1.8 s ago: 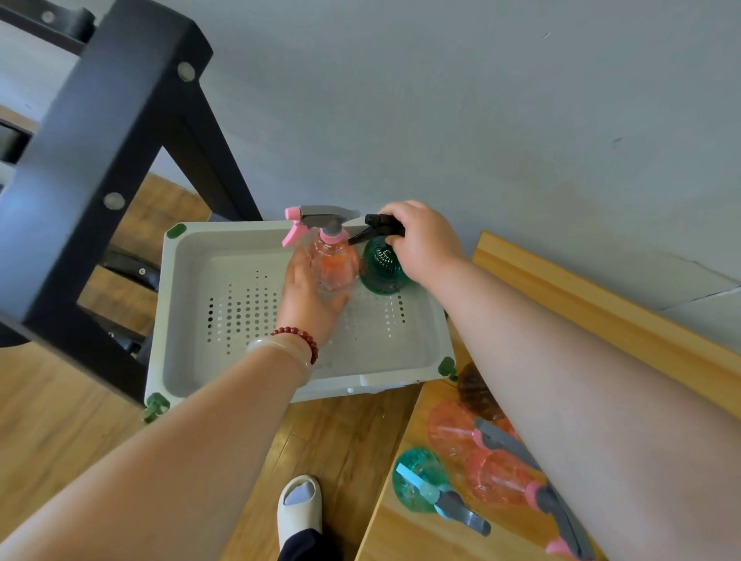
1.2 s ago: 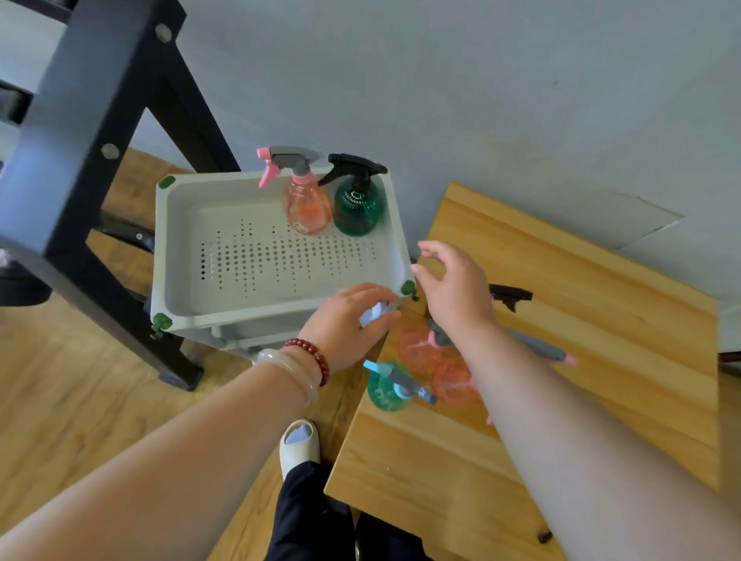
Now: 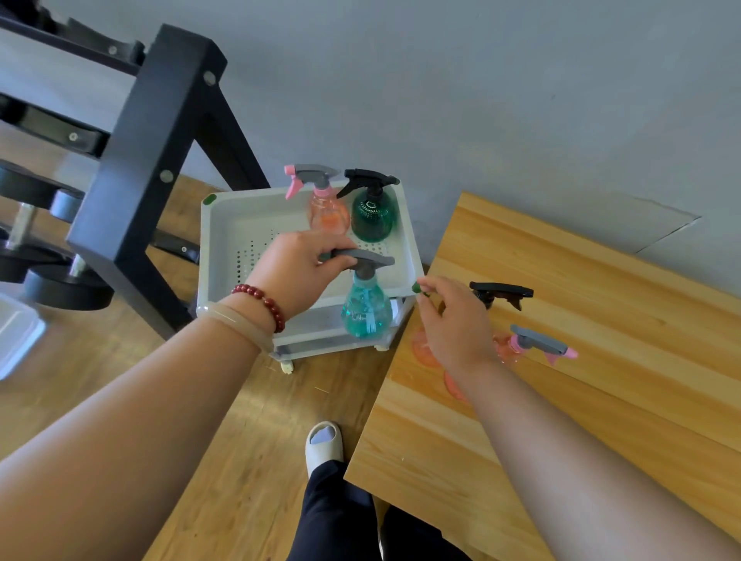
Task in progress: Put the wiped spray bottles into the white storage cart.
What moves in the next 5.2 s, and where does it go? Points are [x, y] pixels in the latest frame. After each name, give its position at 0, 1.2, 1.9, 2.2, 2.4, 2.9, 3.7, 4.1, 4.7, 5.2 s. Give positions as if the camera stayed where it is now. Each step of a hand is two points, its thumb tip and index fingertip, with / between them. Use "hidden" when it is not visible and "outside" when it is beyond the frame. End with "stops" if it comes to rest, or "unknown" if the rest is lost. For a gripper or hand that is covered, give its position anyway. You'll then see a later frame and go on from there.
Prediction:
teal spray bottle with blue trigger: [366, 297] [336, 243] stops
pale pink spray bottle with coral trigger: [424, 346] [424, 346] [424, 346] [424, 346] [443, 342] [435, 342] [360, 260] [365, 249] [381, 255] [376, 263]
left hand: [349, 253]/[357, 245] [317, 210]/[324, 200] [420, 364]/[410, 312] [444, 361]/[422, 315] [455, 356]/[446, 327] [451, 351]/[434, 334] [379, 271]/[361, 253] [377, 260]/[365, 243] [374, 267]/[372, 246] [346, 281]/[344, 270]
right hand: [424, 292]/[417, 275] [383, 261]/[381, 249] [473, 319]/[469, 300] [476, 359]/[491, 336] [471, 363]/[487, 339] [478, 365]/[488, 344] [391, 282]/[412, 251] [369, 231]/[372, 220] [382, 238]/[390, 209] [397, 249]/[374, 226]

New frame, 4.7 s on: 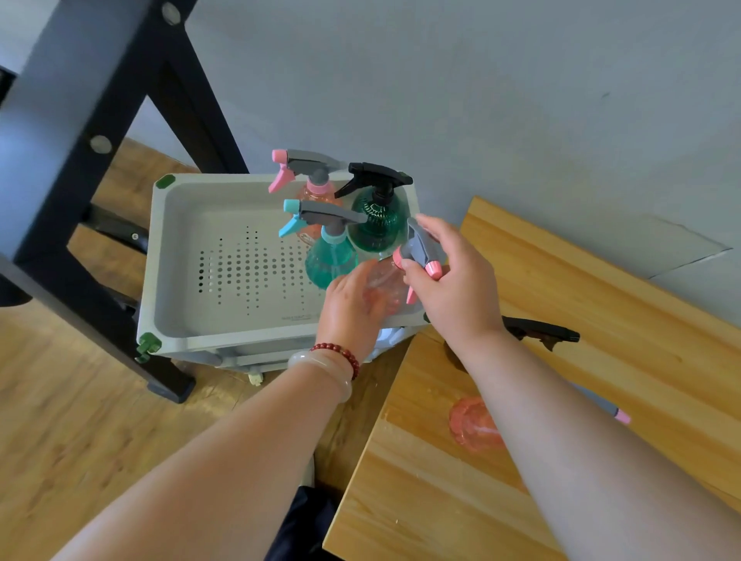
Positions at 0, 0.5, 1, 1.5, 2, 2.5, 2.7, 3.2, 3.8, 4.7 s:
peach spray bottle with pink trigger: [318, 197] [318, 197] [318, 197] [318, 197] [318, 197] [318, 197] [318, 197] [318, 197] [318, 204] [323, 213]
teal spray bottle with blue trigger: [331, 249] [331, 249] [331, 249] [331, 249] [333, 246] [338, 273] [338, 277] stops
pale pink spray bottle with coral trigger: [394, 275] [389, 288] [393, 279] [387, 263] [389, 257] [396, 278] stops
left hand: [382, 289]/[380, 260] [344, 304]/[341, 287] [339, 304]/[309, 266] [339, 302]/[304, 256] [348, 275]/[303, 233] [352, 298]/[317, 266] [353, 303]/[316, 269] [290, 276]/[277, 241] [317, 229]/[295, 179] [326, 232]/[305, 186]
right hand: [403, 257]/[415, 219] [421, 274]/[392, 239] [403, 252]/[410, 237] [393, 233]/[401, 213] [376, 271]/[397, 245] [381, 287]/[400, 271] [379, 293]/[400, 277] [441, 277]/[444, 248] [383, 224]/[395, 193] [371, 236]/[382, 208]

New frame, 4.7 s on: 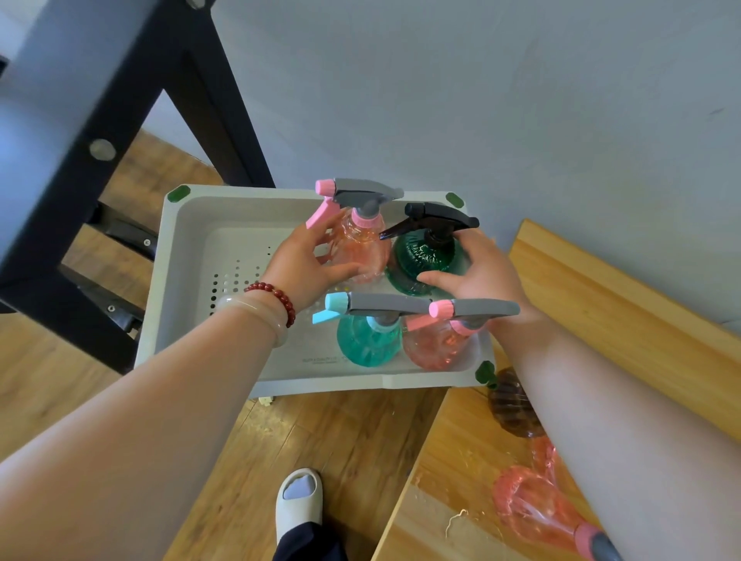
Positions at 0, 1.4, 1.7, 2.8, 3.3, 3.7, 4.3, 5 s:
dark green spray bottle with black trigger: [425, 252] [436, 234] stops
pink spray bottle with gray head: [549, 517] [549, 517] [549, 517] [561, 518] [549, 524] [504, 490] [354, 435] [256, 279]
left hand: [363, 264]/[341, 206] [369, 450]/[373, 415] [509, 538]/[508, 494] outside/[630, 515] outside/[618, 549] [570, 539]/[574, 533] [359, 474]/[376, 442] [231, 234]/[246, 207]
right hand: [417, 272]/[431, 238] [607, 389]/[581, 358] [677, 497]/[645, 463] outside/[699, 558] outside/[645, 552] outside/[574, 512] [452, 458]/[442, 410] [328, 256]/[334, 240]

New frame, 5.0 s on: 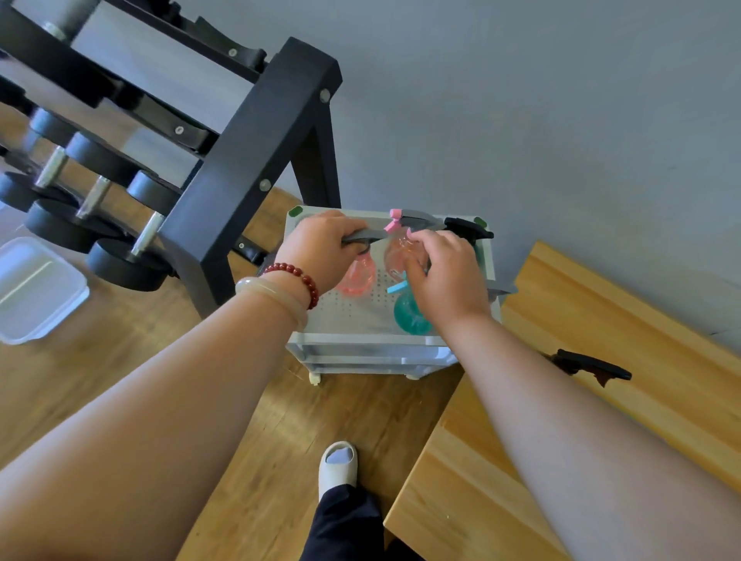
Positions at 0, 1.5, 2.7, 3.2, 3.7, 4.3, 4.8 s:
pink spray bottle with gray head: [355, 265] [370, 254] [359, 232] stops
brown spray bottle with black trigger: [560, 365] [560, 365] [560, 365] [572, 392] [566, 402] [543, 422] [455, 408]
left hand: [363, 236]/[366, 223] [382, 212]/[388, 194] [584, 410]/[590, 372] [603, 379]/[608, 355] [593, 383]/[584, 374] [566, 399]/[558, 382] [464, 371]/[456, 338]
right hand: [409, 249]/[410, 242] [421, 230]/[434, 208] [621, 429]/[622, 399] [603, 432]/[606, 409] [616, 429]/[609, 405] [598, 423]/[596, 386] [512, 391]/[505, 351]

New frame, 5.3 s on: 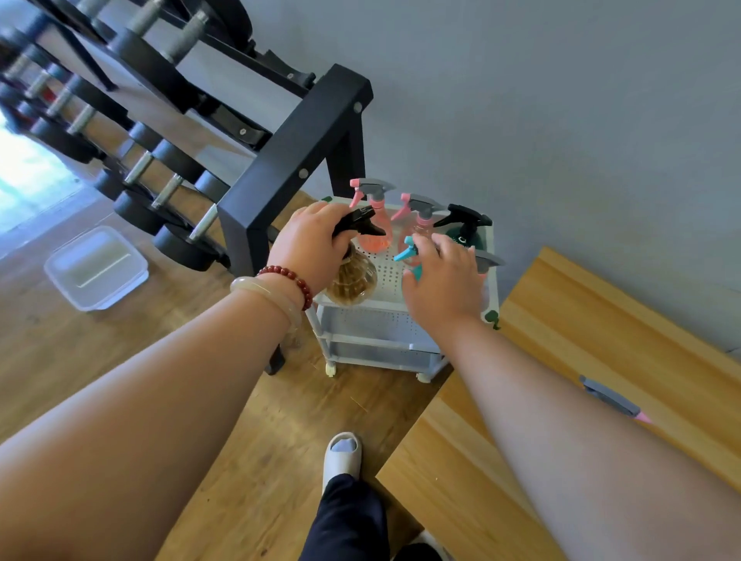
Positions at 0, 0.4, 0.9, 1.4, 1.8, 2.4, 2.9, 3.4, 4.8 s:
brown spray bottle with black trigger: [351, 266] [352, 248] [365, 261] [358, 261] [358, 263] [375, 265] [378, 268] [376, 266] [381, 268]
left hand: [350, 225]/[351, 213] [354, 213]/[356, 205] [368, 232]/[366, 213] [342, 239]/[382, 208] [355, 237]/[371, 229] [379, 235]/[383, 229] [389, 239]/[393, 221] [382, 231]/[381, 229] [371, 186]/[382, 180]
right hand: [410, 270]/[416, 237] [403, 254]/[410, 227] [408, 260]/[413, 224] [411, 260]/[415, 223] [412, 261]/[415, 224] [413, 262]/[414, 225] [412, 260]/[416, 219] [403, 243]/[417, 203] [401, 247]/[419, 216]

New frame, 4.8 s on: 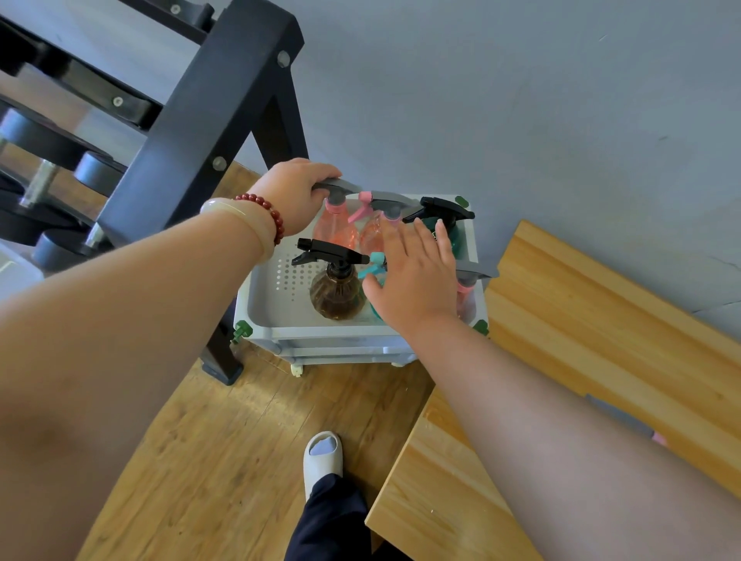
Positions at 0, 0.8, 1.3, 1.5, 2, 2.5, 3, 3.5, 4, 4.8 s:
small pink spray bottle with pink trigger: [611, 414] [611, 414] [611, 414] [611, 414] [611, 414] [585, 433] [530, 433] [434, 410] [278, 342] [267, 302]
left hand: [319, 184]/[332, 172] [393, 247]/[408, 218] [544, 391]/[556, 357] [582, 423]/[591, 386] [625, 436]/[643, 397] [603, 412]/[596, 419] [542, 406]/[530, 413] [446, 365]/[430, 349] [257, 268]/[247, 265] [256, 269]/[257, 214]
right hand: [370, 268]/[389, 222] [444, 309]/[480, 247] [574, 415]/[629, 361] [614, 436]/[662, 386] [643, 456]/[712, 417] [644, 464]/[710, 416] [567, 440]/[639, 385] [476, 402]/[525, 330] [375, 348]/[401, 276] [324, 289]/[329, 232]

